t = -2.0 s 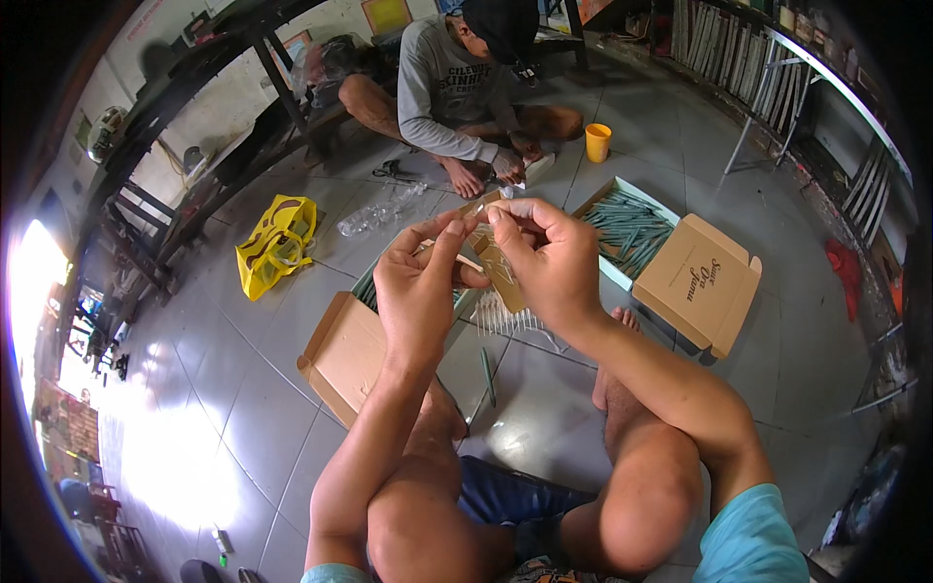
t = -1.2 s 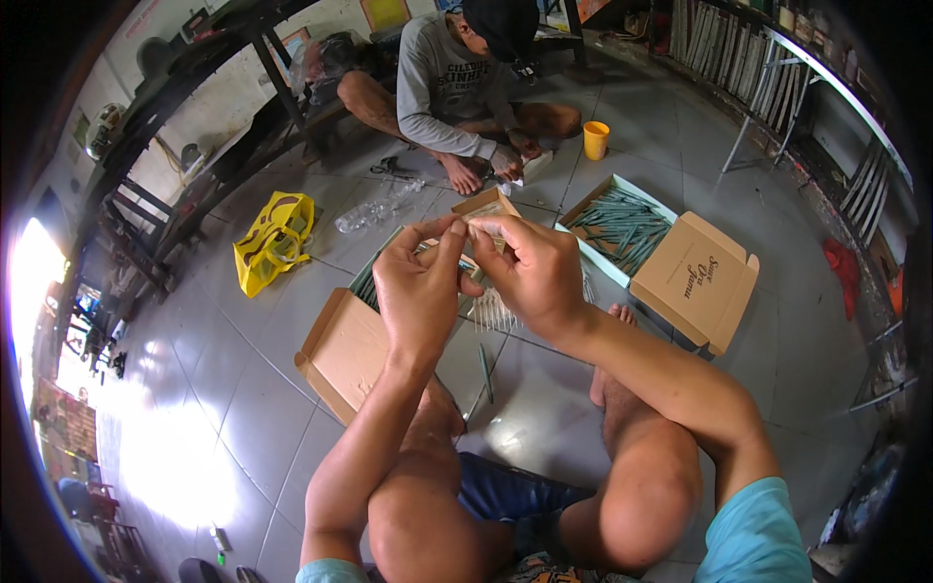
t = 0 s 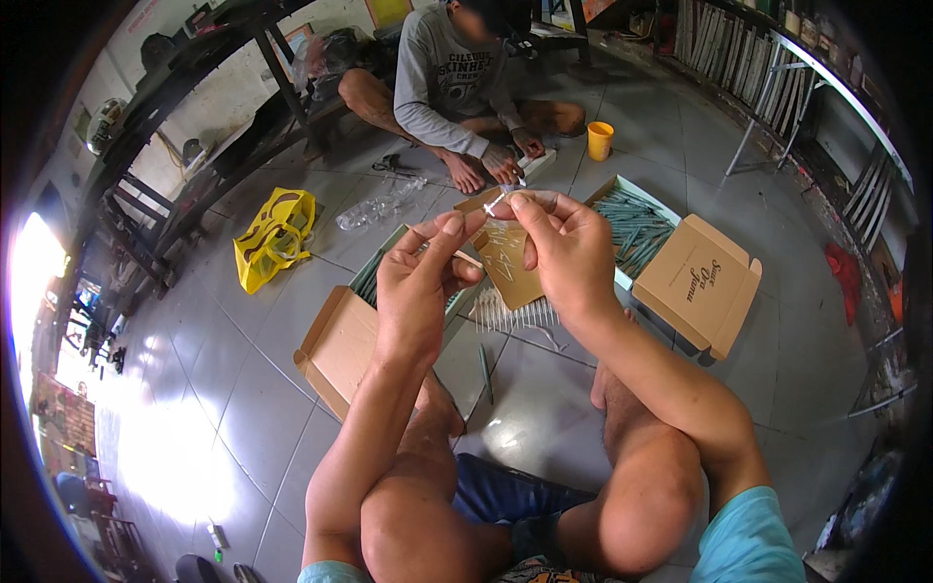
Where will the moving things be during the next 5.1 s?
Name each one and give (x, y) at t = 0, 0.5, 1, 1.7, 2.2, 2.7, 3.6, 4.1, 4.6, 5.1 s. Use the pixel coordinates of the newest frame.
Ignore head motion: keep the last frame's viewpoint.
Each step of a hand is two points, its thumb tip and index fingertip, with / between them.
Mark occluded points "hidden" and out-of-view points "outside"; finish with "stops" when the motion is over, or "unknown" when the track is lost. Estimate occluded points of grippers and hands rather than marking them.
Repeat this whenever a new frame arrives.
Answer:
clear sticker with white lettering: (494, 204) (506, 195) (513, 192) (506, 194) (505, 200) (510, 192) (513, 189) (515, 193) (526, 187) (527, 187)
right hand: (520, 198)/(507, 206) (535, 190)/(519, 199) (549, 186)/(538, 193) (537, 188)/(532, 193) (531, 198)/(526, 202) (541, 188)/(533, 193) (550, 183)/(537, 193) (549, 187)/(537, 195) (564, 180)/(544, 193) (564, 182)/(542, 197)

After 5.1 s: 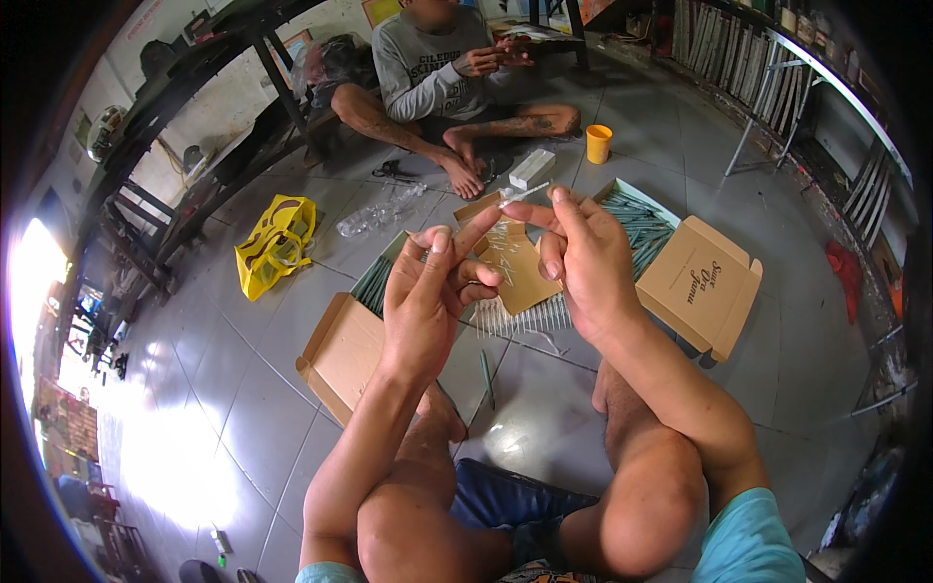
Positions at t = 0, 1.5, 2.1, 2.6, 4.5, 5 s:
clear sticker with white lettering: (525, 194) (533, 187) (547, 184) (546, 187) (516, 207) (539, 199)
left hand: (438, 232)/(452, 238) (422, 235)/(433, 234) (404, 240)/(420, 234) (408, 236)/(431, 231) (463, 235)/(471, 246) (448, 235)/(463, 244)
right hand: (562, 189)/(540, 203) (578, 183)/(557, 202) (593, 179)/(568, 196) (593, 179)/(567, 194) (556, 198)/(541, 207) (582, 187)/(562, 200)

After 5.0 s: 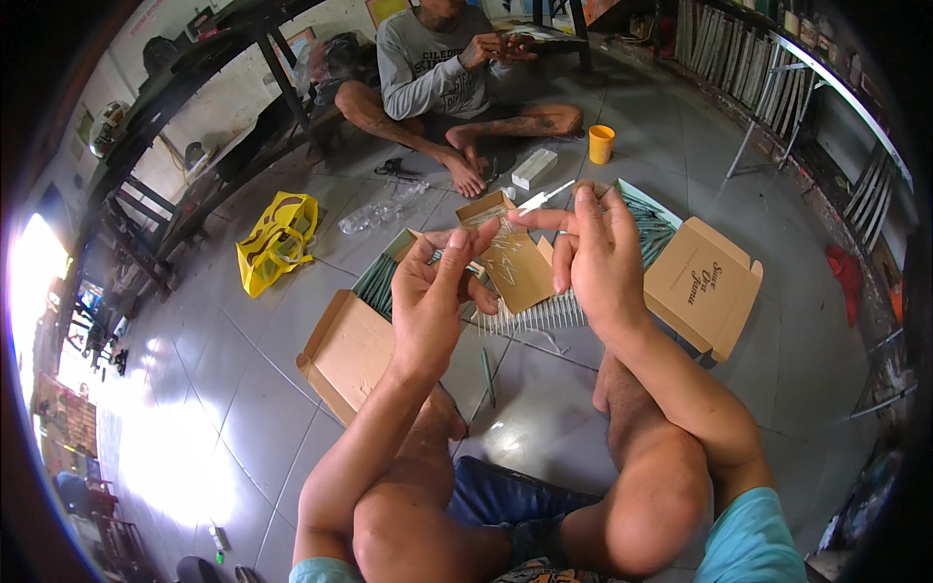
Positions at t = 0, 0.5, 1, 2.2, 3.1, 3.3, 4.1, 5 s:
clear sticker with white lettering: (544, 198) (548, 193) (553, 190) (587, 186) (559, 229) (556, 227) (551, 216) (559, 229)
left hand: (454, 233)/(468, 242) (432, 230)/(454, 238) (433, 232)/(452, 236) (435, 242)/(447, 248) (557, 243)/(538, 219) (555, 239)/(531, 214) (549, 227)/(535, 220) (548, 246)/(540, 251)
right hand: (587, 187)/(566, 200) (595, 185)/(572, 198) (598, 185)/(574, 196) (606, 187)/(585, 194) (570, 222)/(562, 221) (568, 223)/(560, 217) (568, 216)/(558, 215) (575, 228)/(572, 223)

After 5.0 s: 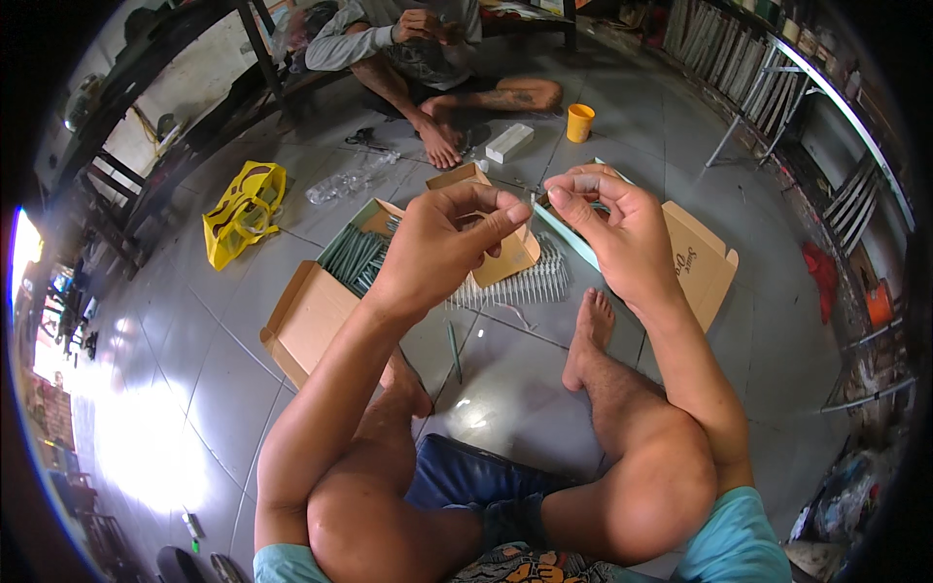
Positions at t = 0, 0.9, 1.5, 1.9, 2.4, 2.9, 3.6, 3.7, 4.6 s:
teal pen: (455, 351) (455, 351) (455, 351) (459, 336) (426, 324) (387, 343) (225, 430) (199, 438) (330, 267)
clear sticker with white lettering: (536, 194) (532, 220) (548, 252) (552, 257) (551, 267) (532, 275) (515, 284) (517, 287) (530, 330)
left hand: (524, 211)/(515, 217) (488, 205)/(493, 217) (449, 359)/(433, 365) (459, 371)/(446, 376) (413, 335)/(404, 327) (391, 328)/(389, 323) (364, 370)/(379, 359) (363, 391)/(386, 376) (371, 256)/(420, 257)
right hand: (554, 194)/(551, 189) (548, 204)/(551, 198) (555, 260)/(562, 234) (566, 267)/(570, 242) (564, 274)/(568, 254) (547, 287)/(544, 260) (542, 280)/(539, 252) (544, 280)/(540, 253) (567, 337)/(572, 292)

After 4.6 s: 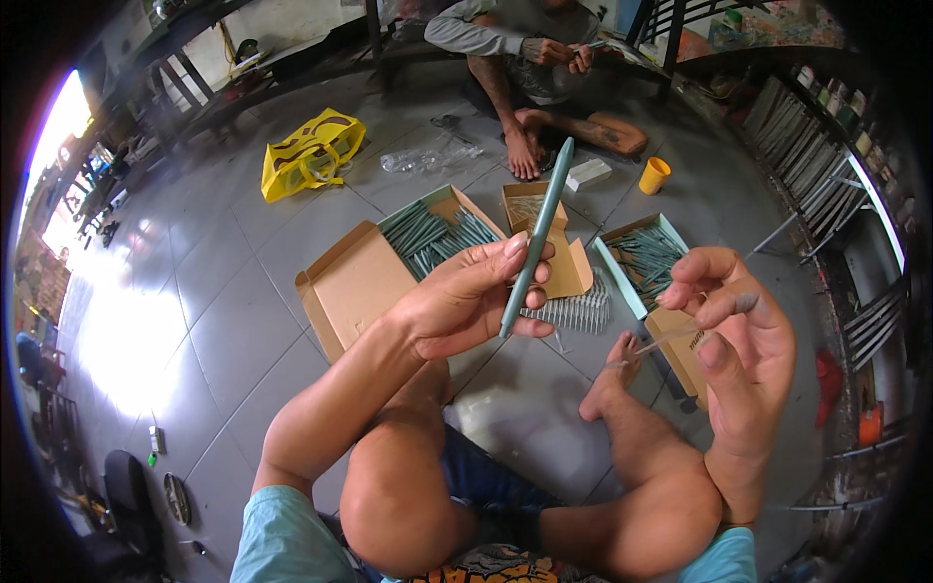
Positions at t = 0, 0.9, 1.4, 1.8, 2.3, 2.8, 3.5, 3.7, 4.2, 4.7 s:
teal pen: (536, 238) (615, 200) (639, 216) (651, 219) (654, 226) (648, 228) (646, 232) (648, 232) stops
clear sticker with white lettering: (663, 340) (679, 330) (664, 322) (667, 273) (655, 264) (646, 265) (635, 267) stops
left hand: (508, 239)/(543, 255) (584, 202)/(602, 204) (596, 205)/(630, 220) (620, 210)/(646, 231) (626, 212)/(657, 232) (620, 208)/(650, 231) (617, 215)/(646, 235) stops
right hand: (692, 350)/(699, 319) (697, 352)/(706, 316) (678, 322)/(690, 294) (686, 268)/(678, 249) (695, 230)/(675, 215) (680, 223)/(670, 220) (680, 217)/(662, 205) (677, 216)/(660, 204) stops

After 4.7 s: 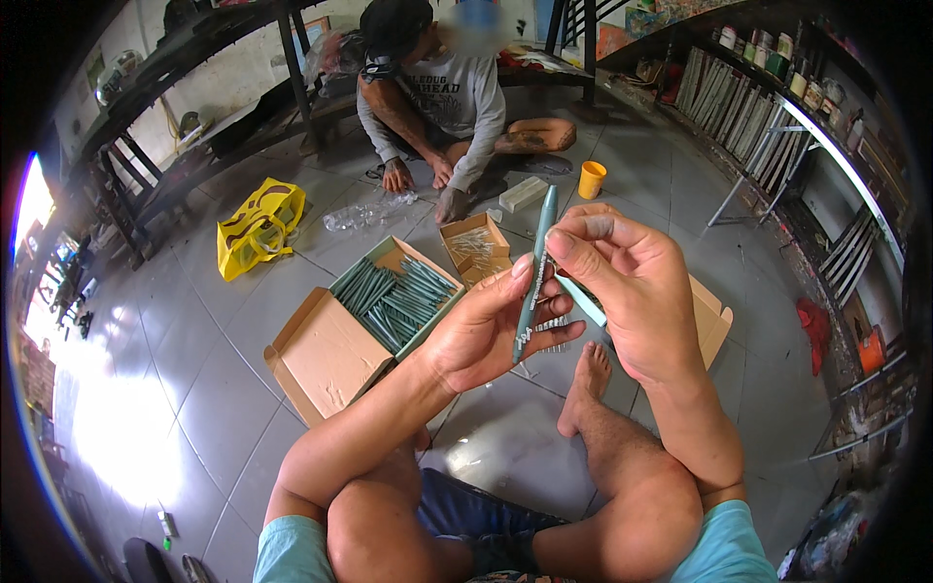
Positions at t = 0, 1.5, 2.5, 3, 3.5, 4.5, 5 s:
right hand: (560, 238)/(549, 231) (554, 243)/(553, 232) (559, 243)/(553, 235) (558, 244)/(553, 233) (556, 247)/(555, 235) (548, 256)/(556, 240) (547, 255)/(559, 240)

